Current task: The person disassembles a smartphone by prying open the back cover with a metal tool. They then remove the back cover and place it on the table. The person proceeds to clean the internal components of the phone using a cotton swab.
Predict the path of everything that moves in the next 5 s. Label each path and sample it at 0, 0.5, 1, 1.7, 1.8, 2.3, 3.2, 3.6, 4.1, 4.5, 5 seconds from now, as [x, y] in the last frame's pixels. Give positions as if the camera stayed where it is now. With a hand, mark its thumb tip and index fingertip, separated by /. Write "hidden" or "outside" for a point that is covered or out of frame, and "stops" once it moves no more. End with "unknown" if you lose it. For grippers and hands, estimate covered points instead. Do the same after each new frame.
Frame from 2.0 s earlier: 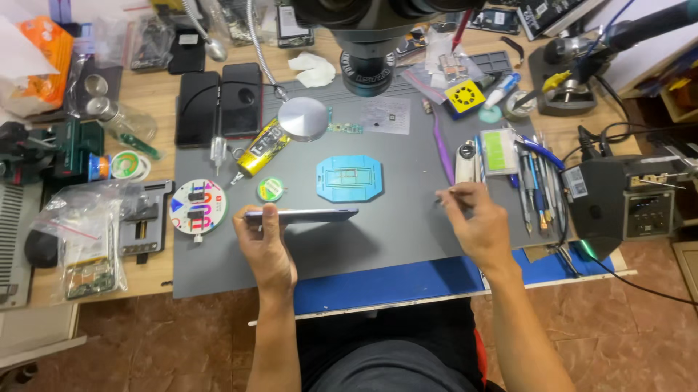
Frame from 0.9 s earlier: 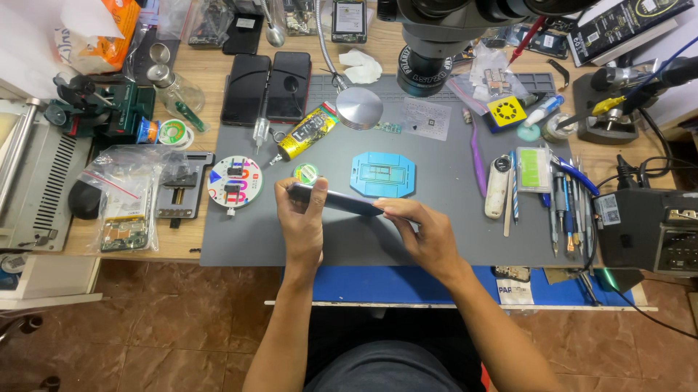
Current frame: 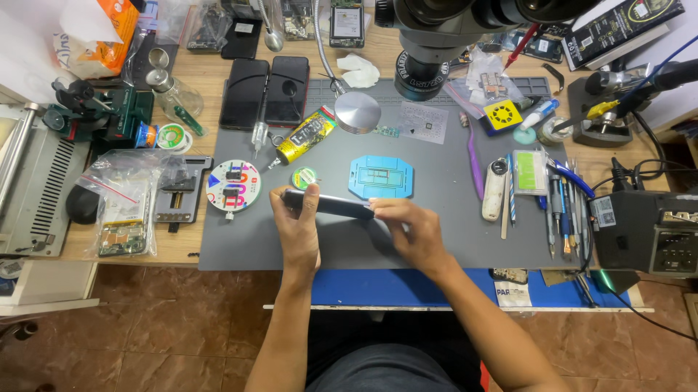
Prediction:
dark smartphone: [329, 205] [325, 208] [333, 210] [336, 210] [337, 210] [336, 210] [329, 211] [333, 213] [340, 212] [342, 212] [336, 210]
thin metal pry tool: [384, 209] [358, 202] [400, 218] [404, 216] [402, 215] [400, 215] [370, 209] hidden hidden hidden [353, 203]
left hand: [313, 187]/[299, 199] [320, 189]/[305, 203] [314, 192]/[302, 204] [319, 191]/[305, 203] [318, 190]/[305, 202] [317, 191]/[304, 203] [318, 189]/[306, 204] [317, 194]/[306, 205] [307, 192]/[307, 190] [344, 204]/[319, 189] [357, 216]/[340, 194]
right hand: [377, 211]/[373, 213] [367, 212]/[354, 208] [383, 218]/[378, 215] [388, 215]/[381, 214] [388, 216]/[380, 213] [387, 216]/[381, 213] [376, 225]/[359, 221] [375, 218]/[364, 219] [382, 223]/[372, 221] [382, 224]/[371, 222] [358, 215]/[349, 212]

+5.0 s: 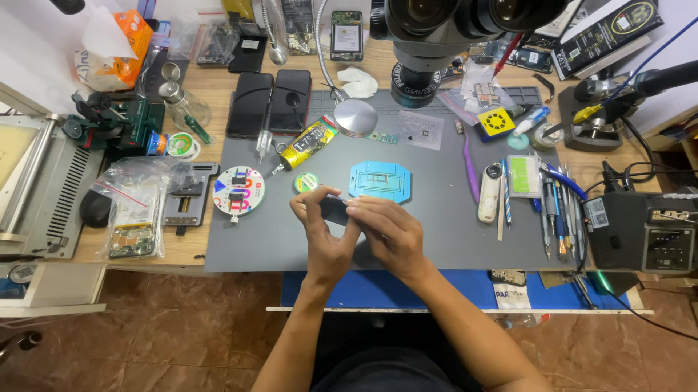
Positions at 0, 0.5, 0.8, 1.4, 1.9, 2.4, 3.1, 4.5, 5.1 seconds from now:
dark smartphone: [336, 210] [345, 208] [345, 207] [350, 206] [345, 209] [362, 209] [356, 207] [365, 219] [365, 220]
thin metal pry tool: [351, 203] [373, 207] [396, 209] [374, 197] [401, 209] [401, 208] [413, 215] [439, 227] [450, 203]
left hand: [356, 216]/[340, 195] [360, 204]/[354, 189] [360, 201]/[349, 191] [367, 204]/[357, 188] [371, 212]/[320, 176] [384, 218]/[348, 178] [384, 219]/[370, 177] [408, 239]/[405, 201] [416, 222]/[398, 209]
right hand: [356, 213]/[348, 211] [373, 207]/[365, 203] [380, 204]/[376, 197] [377, 204]/[370, 200] [395, 209]/[389, 202] [394, 213]/[387, 208] [406, 212]/[399, 207] [427, 220]/[421, 217] [443, 200]/[435, 200]

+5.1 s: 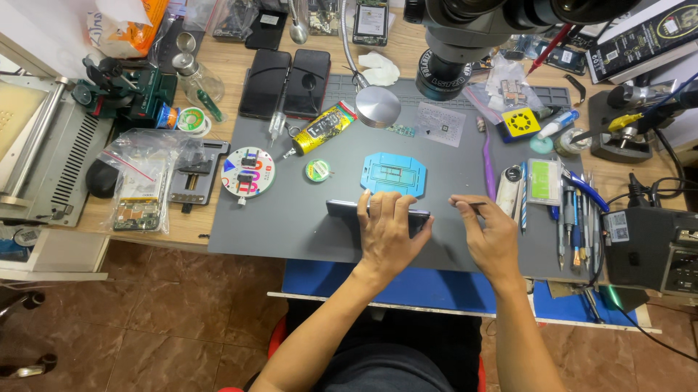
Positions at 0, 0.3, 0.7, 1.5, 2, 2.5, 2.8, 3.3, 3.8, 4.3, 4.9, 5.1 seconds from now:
dark smartphone: [377, 213] [379, 212] [381, 212] [364, 211] [331, 191] [317, 187] [318, 174] [324, 173] [321, 170] [330, 163] [336, 169] [337, 171]
thin metal pry tool: [469, 204] [438, 186] stops
small SIM card tray: [392, 173] [392, 173] [392, 173] [392, 173] [391, 176] [386, 175] [351, 206] [354, 208] [371, 191] [363, 198] [365, 201] [366, 206]
left hand: [429, 219]/[413, 205] [415, 219]/[390, 207] [368, 215]/[343, 190] [335, 203]/[329, 187] [302, 197]/[298, 192] [314, 204]/[313, 176] [316, 196]/[311, 167] [323, 194]/[310, 163] [321, 188]/[307, 162] [330, 184]/[314, 155] [335, 190]/[319, 160] [336, 190]/[320, 161]
right hand: [461, 200]/[452, 199] [451, 196]/[455, 180] [419, 216]/[413, 205] [410, 194]/[403, 191] [394, 164]/[390, 165] [390, 177]/[391, 170] [356, 204]/[351, 202] [356, 207]/[351, 203] [380, 192]/[376, 185] [369, 191]/[368, 206] [367, 198]/[366, 211] [374, 201]/[372, 211]

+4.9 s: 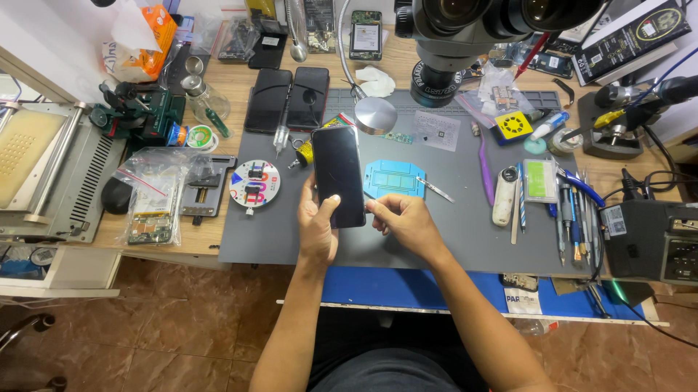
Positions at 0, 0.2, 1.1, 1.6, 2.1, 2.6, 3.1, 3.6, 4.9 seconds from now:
dark smartphone: [339, 177] [340, 179] [365, 200] [352, 202] [361, 207] [350, 202] [357, 199] [351, 193] [360, 196]
thin metal pry tool: [435, 189] [435, 189] [435, 189] [435, 189] [435, 189] [435, 189] [435, 189] [434, 188] [406, 196]
left hand: [338, 198]/[322, 170] [339, 198]/[323, 170] [340, 203]/[326, 184] [328, 194]/[321, 187] [340, 197]/[332, 190] [365, 198]/[300, 177] [390, 211]/[310, 180] [385, 212]/[311, 164] [399, 222]/[325, 174]
right hand: [370, 203]/[369, 216] [376, 206]/[375, 216] [418, 188]/[405, 184] [408, 204]/[398, 193] [414, 213]/[405, 203] [398, 234]/[391, 222] [403, 230]/[393, 218] [436, 193]/[442, 185] [389, 193]/[400, 191]

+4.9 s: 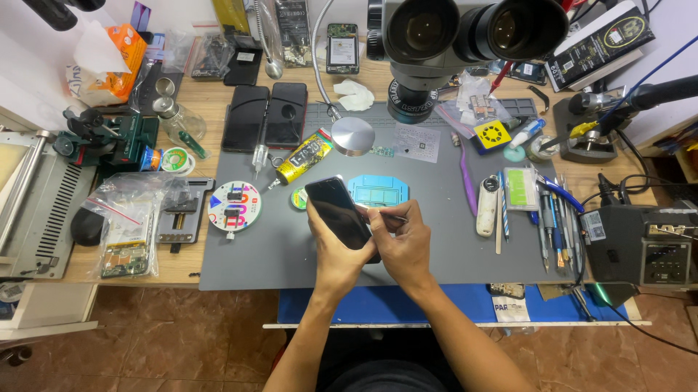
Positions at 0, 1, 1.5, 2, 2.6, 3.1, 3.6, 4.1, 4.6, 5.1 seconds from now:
thin metal pry tool: [386, 216] [395, 197] [407, 207] [408, 194] [404, 195] [383, 193] [405, 195] [436, 191] stops
left hand: [381, 241]/[304, 195] [371, 247]/[316, 196] [350, 248]/[319, 181] [352, 256]/[328, 184] [349, 256]/[330, 185] [350, 254]/[331, 185] [357, 256]/[328, 182] [343, 218]/[332, 196] [365, 238]/[324, 196] [351, 237]/[326, 205]
right hand: [369, 213]/[380, 210] [376, 194]/[387, 195] [397, 208]/[404, 204] [400, 194]/[398, 190] [395, 195]/[395, 191] [383, 207]/[376, 199] [393, 196]/[392, 189] [437, 190]/[465, 164] [373, 262]/[372, 224] [430, 205]/[429, 197]

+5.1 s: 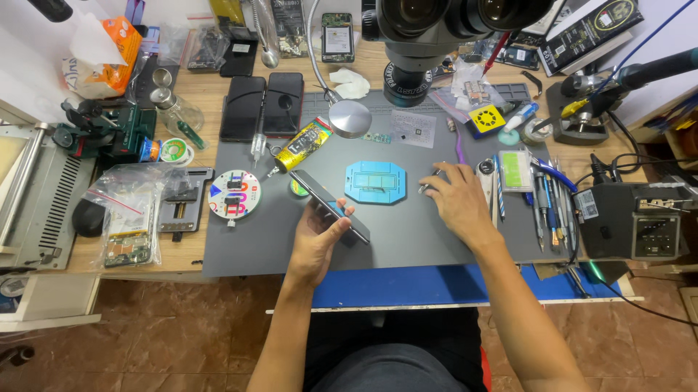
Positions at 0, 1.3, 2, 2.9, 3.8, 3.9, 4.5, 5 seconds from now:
dark smartphone: [329, 207] [332, 199] [332, 198] [324, 201] [315, 203] [317, 204] [327, 206] [324, 206]
thin metal pry tool: [431, 181] [376, 219] [373, 219] [366, 222] [369, 216] [371, 216] [380, 223] [378, 225]
left hand: [350, 221]/[325, 192] [358, 213]/[314, 181] [372, 212]/[319, 187] [320, 199]/[335, 185] [332, 203]/[317, 192] [334, 205]/[319, 193] [330, 206]/[333, 189] [337, 205]/[332, 190]
right hand: [427, 190]/[426, 183] [376, 221]/[372, 222] [378, 226]/[378, 226] [363, 222]/[360, 220] [369, 220]/[365, 218] [371, 221]/[368, 219] [380, 219]/[380, 219] [378, 224]/[381, 226]

